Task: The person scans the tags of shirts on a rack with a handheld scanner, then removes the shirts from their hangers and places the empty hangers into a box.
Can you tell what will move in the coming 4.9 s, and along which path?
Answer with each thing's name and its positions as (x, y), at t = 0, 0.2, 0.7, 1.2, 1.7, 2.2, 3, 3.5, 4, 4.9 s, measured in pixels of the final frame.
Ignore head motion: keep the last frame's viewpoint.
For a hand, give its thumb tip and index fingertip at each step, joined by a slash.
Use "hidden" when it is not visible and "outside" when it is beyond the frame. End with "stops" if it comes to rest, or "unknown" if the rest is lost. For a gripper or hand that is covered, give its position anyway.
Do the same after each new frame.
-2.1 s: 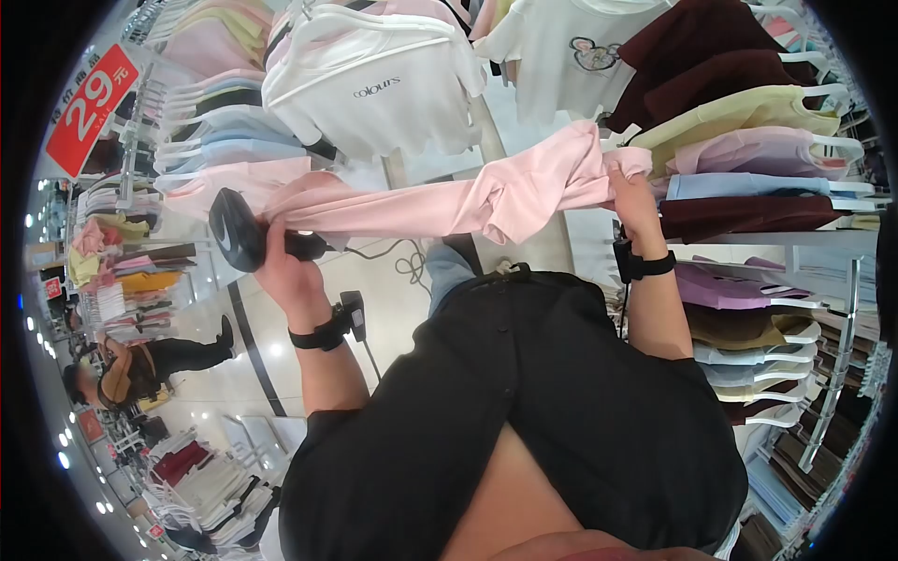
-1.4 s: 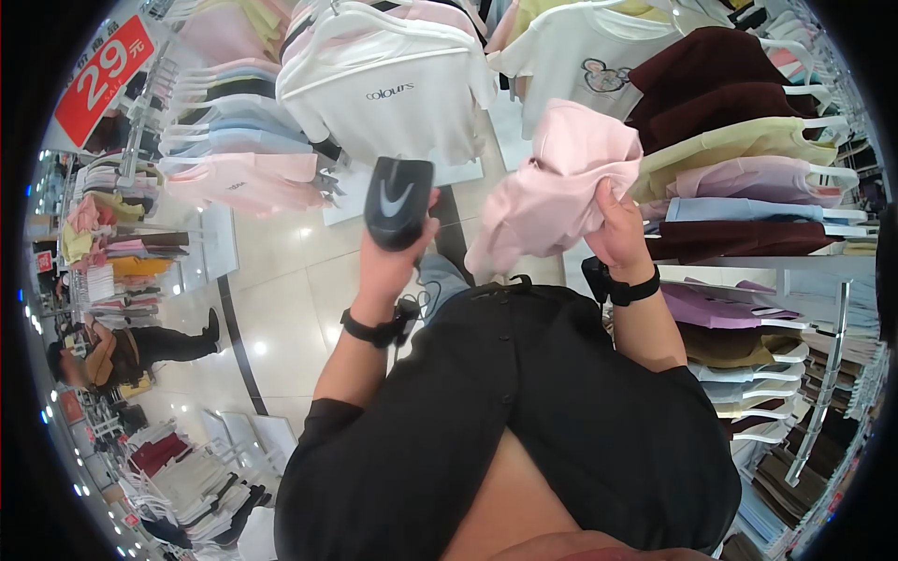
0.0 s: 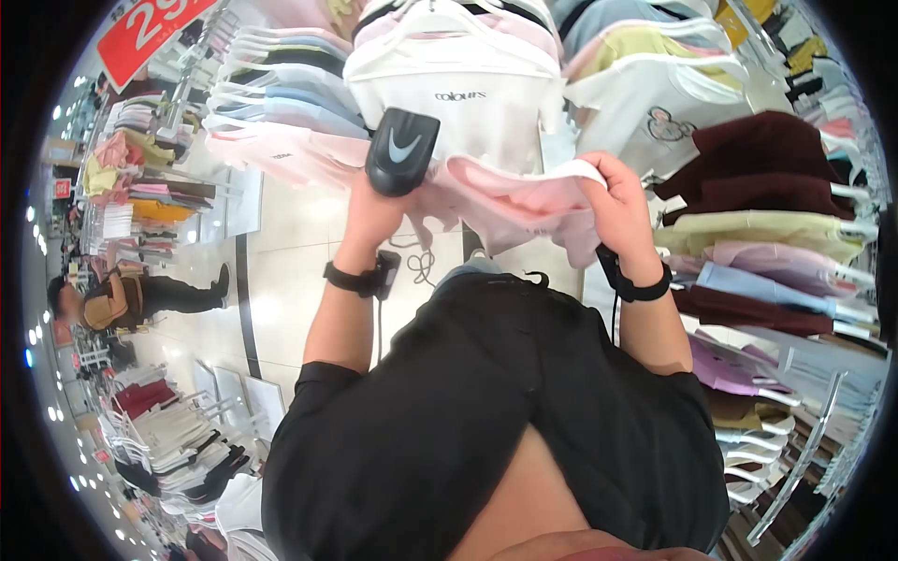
black handheld scanner: (401, 151) (396, 163) (417, 164) (353, 154) (326, 180) (300, 174) (291, 118) (313, 100) (316, 119) (233, 144)
pink T-shirt: (516, 203) (486, 187) (465, 163) (442, 157) (395, 169) (355, 194) (346, 154) (355, 153) (381, 133) (365, 152)
white plastic hanger: (438, 25) (438, 25) (438, 25) (438, 25) (445, 34) (444, 35) (486, 123) (450, 146) (481, 136) (419, 113)
left hand: (417, 187)/(416, 162) (412, 191)/(412, 169) (446, 180)/(418, 147) (370, 162)/(349, 144) (359, 193)/(330, 173) (328, 190)/(312, 168) (313, 131)/(306, 127) (334, 116)/(320, 105) (324, 132)/(297, 88) (265, 151)/(246, 129)
right hand: (576, 177)/(568, 168) (527, 165)/(515, 157) (458, 138)/(451, 133) (495, 136)/(487, 130) (514, 69)/(523, 46) (508, 71)/(514, 69) (576, 155)/(576, 150) (516, 179)/(519, 170) (522, 170)/(526, 165) (497, 172)/(494, 155)

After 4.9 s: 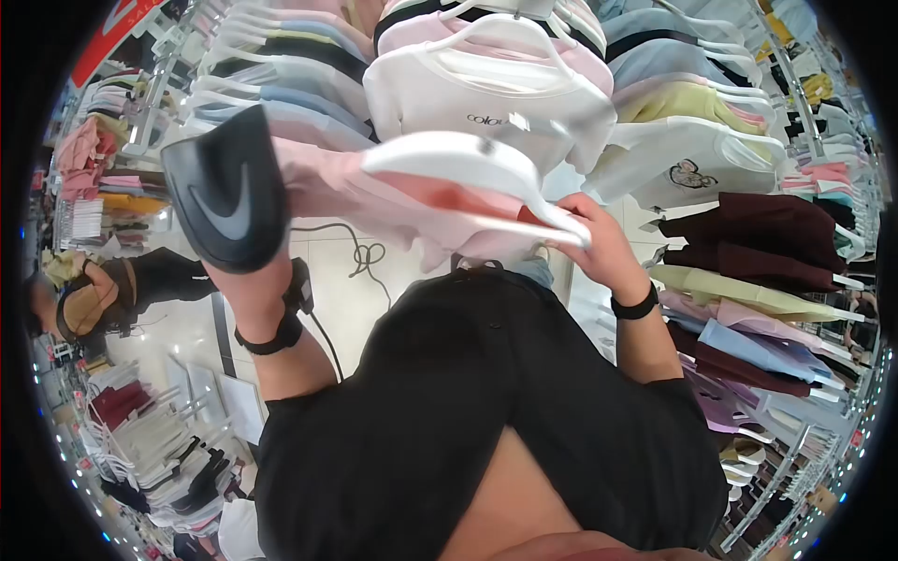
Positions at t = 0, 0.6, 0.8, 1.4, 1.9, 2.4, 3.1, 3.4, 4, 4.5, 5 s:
black handheld scanner: (229, 189) (235, 188) (226, 189) (256, 202) (278, 205) (311, 180) (341, 140) (345, 130) (342, 119) (346, 118) (338, 133)
pink T-shirt: (414, 215) (416, 198) (412, 193) (451, 209) (462, 216) (506, 210) (490, 180) (492, 171) (485, 154) (487, 151) (508, 138)
white plastic hanger: (470, 157) (425, 114) (414, 106) (459, 138) (462, 143) (533, 123) (518, 83) (516, 87) (506, 74) (518, 70) (518, 70)
left hand: (273, 198)/(248, 169) (301, 195)/(274, 171) (285, 187)/(266, 171) (301, 211)/(269, 184) (330, 208)/(299, 187) (350, 197)/(335, 182) (369, 159)/(356, 143) (372, 150)/(362, 139) (370, 134)/(355, 121) (376, 135)/(363, 122) (369, 145)/(351, 134)
right hand: (552, 241)/(551, 222) (585, 227)/(583, 210) (596, 222)/(598, 207) (599, 224)/(599, 209) (588, 210)/(587, 184) (622, 196)/(623, 181) (607, 153)/(607, 145) (596, 133)/(595, 125) (571, 77)/(580, 78) (570, 65)/(584, 63) (601, 93)/(609, 83)

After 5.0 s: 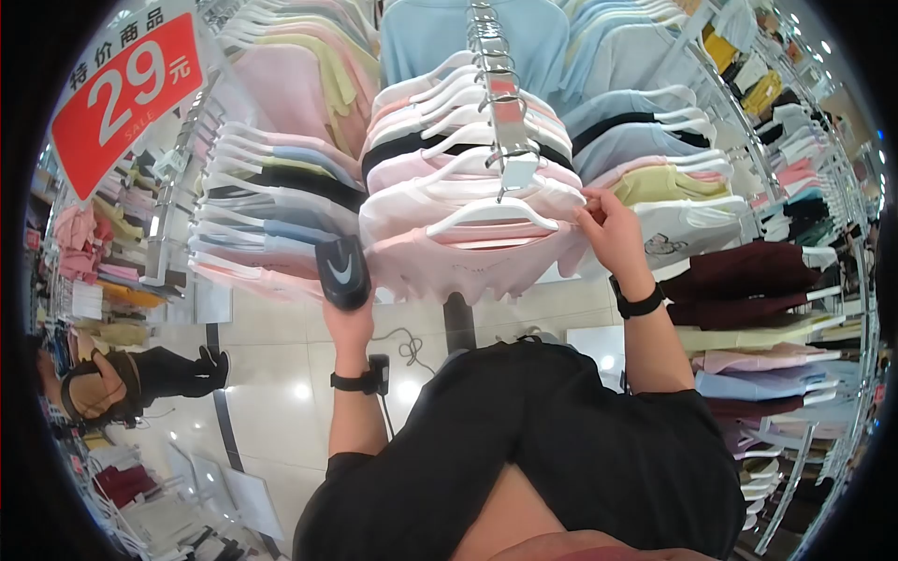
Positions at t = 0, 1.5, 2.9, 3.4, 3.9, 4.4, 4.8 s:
black handheld scanner: (344, 271) (576, 422) (678, 490) (685, 490) (680, 487) (685, 526) (663, 541)
left hand: (374, 282)/(355, 270) (571, 442)/(572, 426) (669, 495)/(680, 489) (676, 496)/(689, 488) (668, 499)/(676, 489) (675, 531)/(690, 524) (653, 541)/(671, 540)
right hand: (573, 212)/(579, 199) (656, 474)/(652, 477) (702, 522)/(703, 529) (704, 517)/(704, 520) (704, 517)/(712, 522) (684, 527)/(687, 534) (676, 534)/(677, 540)

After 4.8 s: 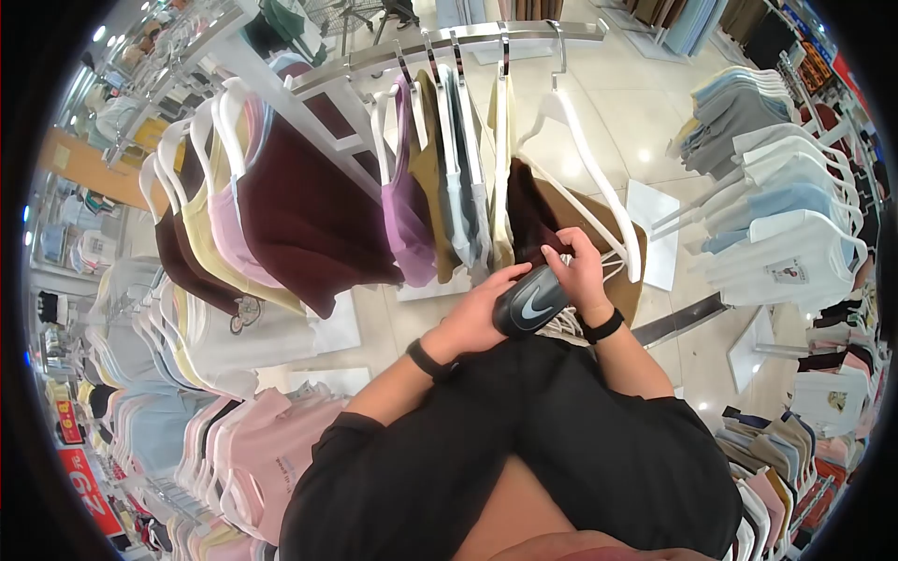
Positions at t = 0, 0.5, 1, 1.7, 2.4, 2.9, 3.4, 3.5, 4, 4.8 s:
black handheld scanner: (532, 300) (526, 331) (507, 332) (483, 336) (457, 337) (447, 334) (450, 330) (450, 331) (446, 323) (448, 320)
maroon shirt: (533, 217) (543, 285) (536, 282) (641, 246) (565, 59) (515, 81) (572, 59) (582, 73) (580, 82) (580, 82)
left hand: (523, 325)/(535, 281) (522, 346)/(541, 312) (512, 353)/(530, 321) (493, 354)/(508, 312) (466, 353)/(470, 313) (456, 358)/(451, 308) (458, 358)/(454, 310) (457, 357)/(452, 308) (448, 351)/(447, 307) (454, 348)/(450, 310)
right hand: (545, 249)/(558, 243) (546, 289)/(552, 277) (543, 360)/(526, 333) (680, 266)/(688, 230) (562, 24)/outside (506, 17)/outside outside outside (530, 60)/(530, 43) (485, 202)/(502, 190)

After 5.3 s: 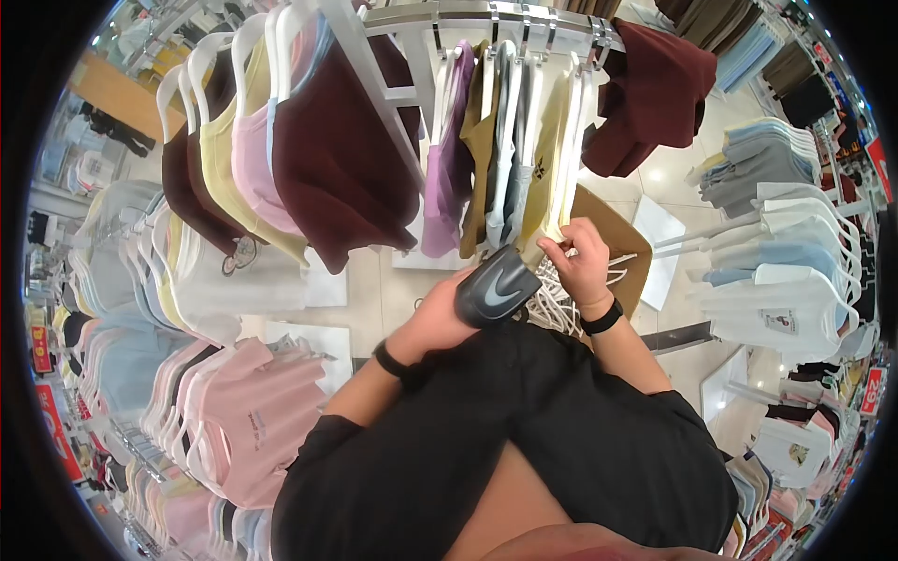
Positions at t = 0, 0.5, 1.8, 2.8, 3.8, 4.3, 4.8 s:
black handheld scanner: (495, 286) (543, 267) (535, 273) (518, 293) (472, 253) (534, 302) (546, 296)
pale yellow shirt: (547, 175) (550, 163) (556, 166) (611, 271) (630, 255) (660, 247) (612, 279)
left hand: (496, 318)/(500, 274) (535, 298)/(552, 225) (536, 307)/(545, 233) (527, 314)/(534, 240) (480, 286)/(488, 258) (532, 331)/(544, 260) (544, 346)/(560, 292)
right hand: (541, 243)/(559, 235) (550, 259)/(554, 254) (551, 235)/(553, 235) (657, 248)/(658, 240) (693, 249)/(686, 220) (726, 252)/(705, 214) (636, 276)/(651, 230)

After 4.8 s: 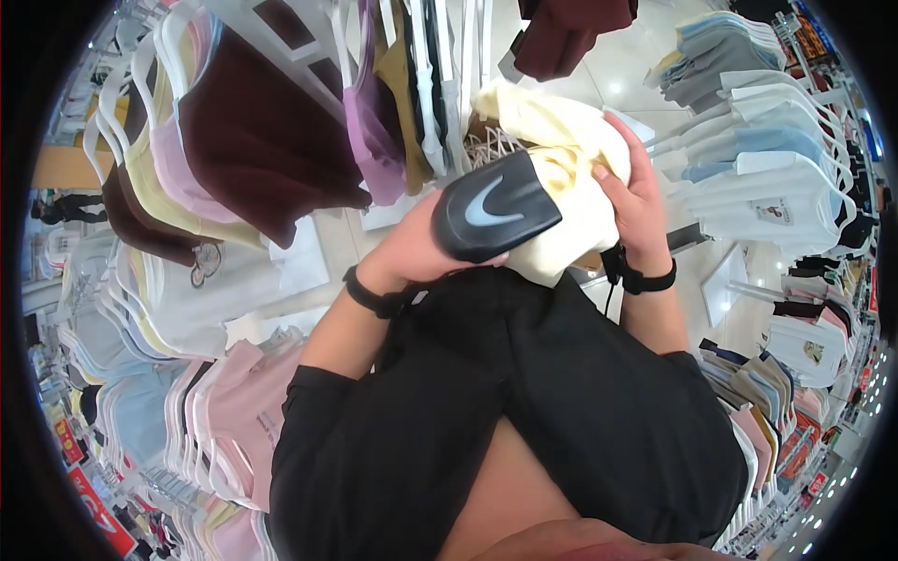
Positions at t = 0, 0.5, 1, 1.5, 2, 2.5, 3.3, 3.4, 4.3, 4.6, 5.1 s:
black handheld scanner: (494, 208) (487, 239) (442, 244) (448, 190) (517, 150) (513, 149) (440, 248) (443, 254) (389, 211) (407, 198) (415, 198)
pale yellow shirt: (568, 175) (668, 124) outside stops
gray shirt: (452, 105) (452, 105) (452, 105) (452, 105) (452, 105) (452, 105) (452, 105) (452, 105) (437, 83) (442, 90) (448, 87)
left hand: (504, 264)/(511, 201) (493, 271)/(507, 192) (468, 276)/(458, 201) (469, 222)/(454, 193) (534, 191)/(524, 178) (534, 188)/(530, 184) (470, 274)/(450, 254) (472, 278)/(453, 258) (400, 246)/(394, 220) (418, 232)/(413, 202) (429, 233)/(421, 203)
right hand: (596, 167)/(602, 116) (761, 164)/(755, 115) unknown

